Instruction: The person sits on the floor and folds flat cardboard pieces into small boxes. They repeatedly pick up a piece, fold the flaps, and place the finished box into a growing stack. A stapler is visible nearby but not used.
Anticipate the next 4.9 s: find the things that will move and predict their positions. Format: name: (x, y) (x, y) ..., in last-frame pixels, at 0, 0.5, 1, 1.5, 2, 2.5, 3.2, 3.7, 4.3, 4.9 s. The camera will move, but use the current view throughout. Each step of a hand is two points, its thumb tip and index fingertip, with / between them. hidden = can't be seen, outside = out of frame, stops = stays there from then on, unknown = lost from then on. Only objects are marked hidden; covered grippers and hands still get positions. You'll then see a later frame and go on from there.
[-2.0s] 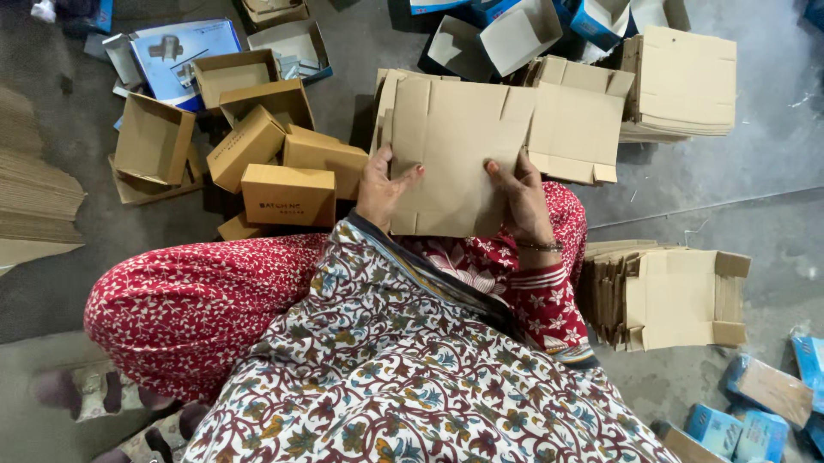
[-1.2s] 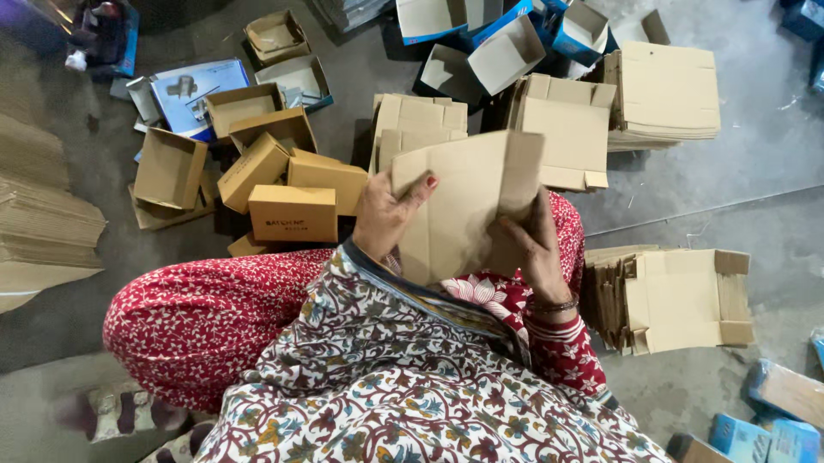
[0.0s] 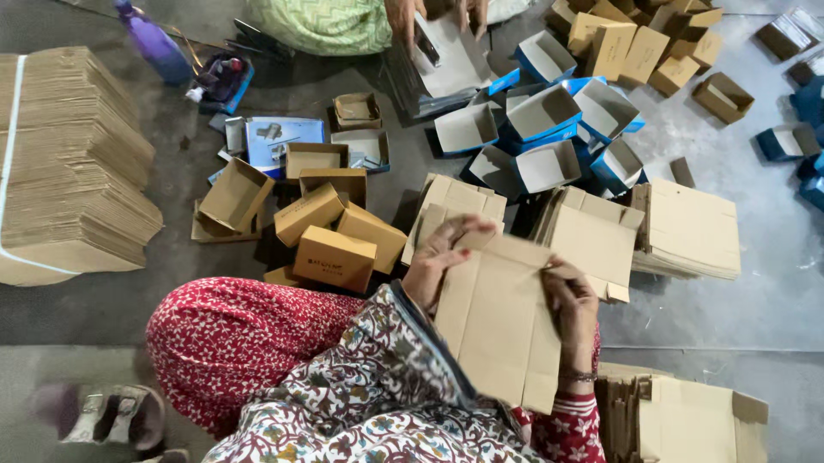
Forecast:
flat brown cardboard box blank: (502, 319) (563, 266) (553, 248) (493, 327) (498, 336) (498, 335) (488, 347) (486, 347) (690, 451) (705, 443)
left hand: (462, 257)/(472, 224) (401, 235)/(393, 198) (459, 307)/(433, 249) (463, 289)/(462, 276) (476, 286)/(475, 268) (469, 274)/(474, 261) (477, 300)/(478, 296) (470, 301)/(493, 279) (434, 271)/(443, 251) (408, 263)/(408, 239)
right hand: (556, 279)/(558, 259) (604, 304)/(616, 296) (557, 318)/(564, 305) (569, 340)/(566, 308) (554, 319)/(556, 311) (548, 311)/(551, 301) (535, 321)/(531, 301) (519, 326)/(513, 296) outside (664, 387)/(704, 377)

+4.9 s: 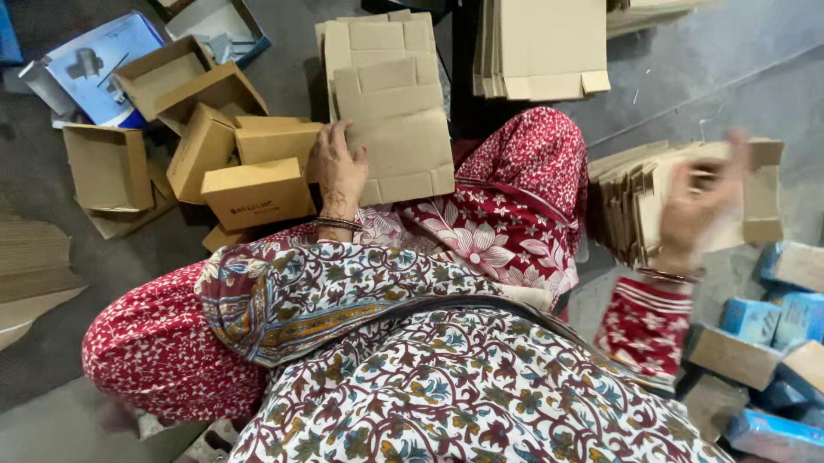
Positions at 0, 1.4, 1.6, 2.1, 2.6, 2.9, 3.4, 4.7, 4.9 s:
flat brown cardboard box blank: (393, 129) (473, 137) (472, 145) (484, 119) (470, 171) (477, 195) (483, 209) (495, 210) (497, 208)
left hand: (360, 148)/(346, 120) (431, 149)/(424, 126) (432, 141)/(426, 133) (443, 152)/(418, 106) (415, 130)/(409, 111) (422, 138)/(415, 105) (426, 153)/(419, 157) (450, 161)/(444, 134) (441, 165)/(450, 171)
right hand: (681, 164)/(729, 135) (531, 124)/(529, 93) (515, 127)/(516, 102) (500, 130)/(532, 88) (526, 156)/(532, 108) (544, 159)/(554, 121) (534, 144)/(537, 113) (561, 163)/(564, 155) (555, 162)/(558, 153)

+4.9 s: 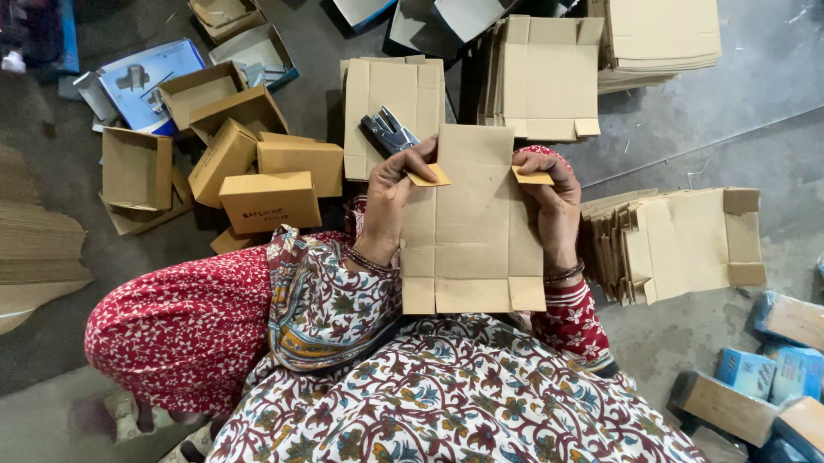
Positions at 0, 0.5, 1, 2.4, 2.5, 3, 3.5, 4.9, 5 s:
flat brown cardboard box blank: (472, 221) (471, 229) (649, 240) (691, 223) stops
bundle of flat cardboard blanks: (663, 28) (663, 28) hidden outside outside outside outside (373, 99) (373, 99)
left hand: (422, 175)/(429, 179) (434, 171)/(437, 154) (412, 175)/(415, 147) (392, 140)/(398, 127) (392, 135)/(398, 124) (389, 127)/(393, 118) (353, 128)/(353, 113) (368, 140)/(337, 109) (367, 137)/(335, 108)
right hand: (525, 181)/(527, 172) (509, 190)/(520, 152) (683, 286)/(737, 269) outside/(629, 2) outside outside (657, 7)/(644, 6) (449, 132)/(455, 116) (451, 130)/(456, 112)

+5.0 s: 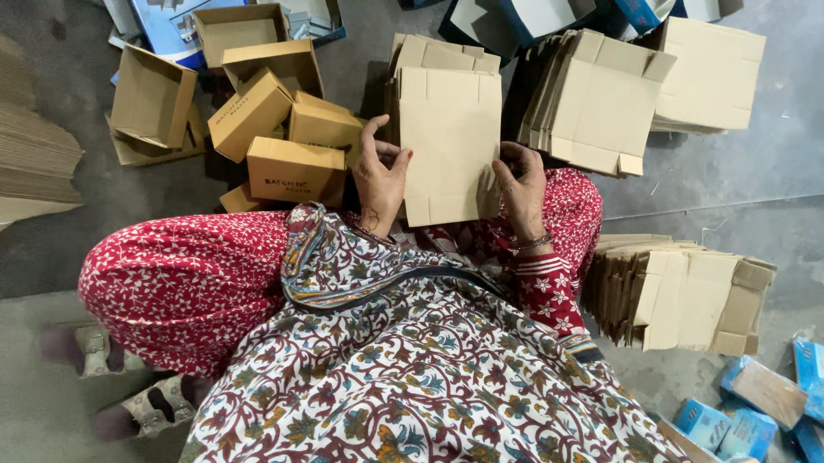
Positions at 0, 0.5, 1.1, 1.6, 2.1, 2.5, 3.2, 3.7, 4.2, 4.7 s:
flat brown cardboard box blank: (451, 145) (488, 141) (495, 160) (527, 140) (538, 180) (498, 249) (490, 275) (543, 149) (505, 250) (501, 270)
left hand: (409, 152)/(384, 116) (434, 154)/(438, 129) (437, 165)/(433, 137) (472, 183)/(471, 138) (482, 184)/(479, 145) (458, 188)/(461, 178) (458, 193)/(452, 201) (473, 198)/(448, 131) (464, 187)/(458, 152) (468, 201)/(468, 185)
right hand: (496, 162)/(505, 144) (537, 161)/(543, 132) (529, 170)/(533, 153) (550, 150)/(564, 129) (556, 191)/(584, 155) (566, 228)/(579, 190) (551, 209)/(551, 192) (519, 228)/(507, 222) (583, 241)/(589, 205) (567, 230)/(571, 229)

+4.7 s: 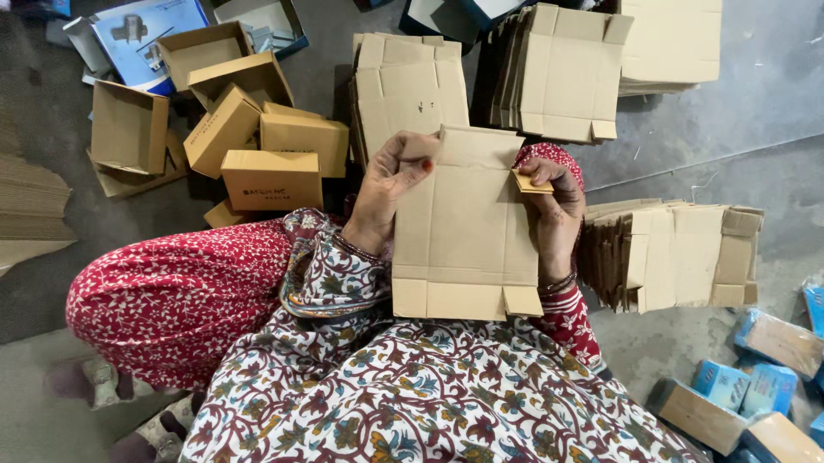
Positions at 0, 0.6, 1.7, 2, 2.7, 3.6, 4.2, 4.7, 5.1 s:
flat brown cardboard box blank: (467, 225) (463, 231) (481, 224) (678, 271) (698, 260) stops
brown cardboard box blank with ink marks: (412, 105) (412, 105) (412, 105) (412, 105) (412, 105) (403, 117) (427, 120) (509, 110) (455, 193)
left hand: (431, 166)/(429, 149) (431, 169)/(431, 133) (437, 184)/(447, 134) (410, 175)/(418, 146) (364, 158)/(359, 133) (375, 145)/(361, 114) (379, 138)/(375, 108) (424, 166)/(412, 127) (403, 158)/(401, 137)
right hand: (535, 183)/(538, 181) (516, 194)/(520, 173) (560, 232)/(598, 195) (700, 310)/(749, 309) unknown

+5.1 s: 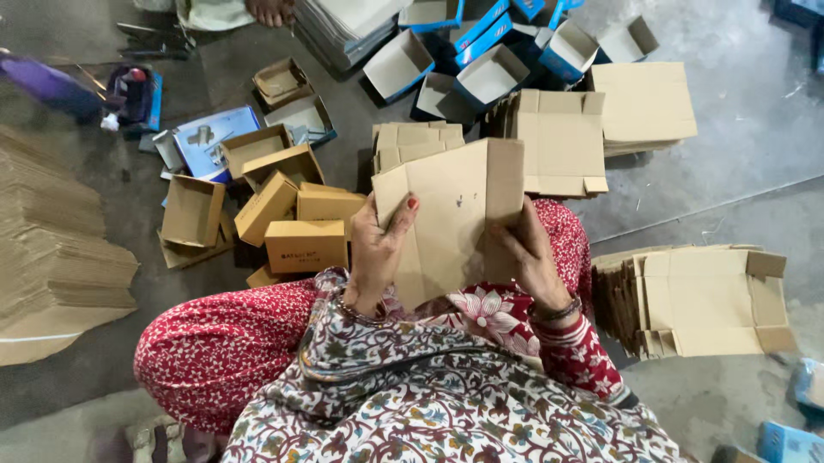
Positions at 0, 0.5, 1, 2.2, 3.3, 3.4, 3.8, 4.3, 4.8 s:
brown cardboard box blank with ink marks: (451, 219) (549, 312) (637, 359) (621, 184) (524, 151) (520, 150) (480, 153) (473, 141) (469, 149)
left hand: (415, 206)/(413, 191) (483, 227)/(480, 202) (551, 239)/(589, 256) (461, 320)/(437, 231) (462, 119)/(454, 125) (462, 116)/(451, 122) (444, 115)/(440, 118) (439, 112)/(438, 108) (442, 113)/(441, 100)
right hand: (505, 224)/(509, 190) (610, 248)/(617, 238) (655, 218)/(657, 203) (621, 215)/(614, 206) (435, 331)/(440, 320) (442, 335)/(448, 320) (470, 320)/(455, 306) (554, 125)/(545, 97) (525, 133)/(530, 113)

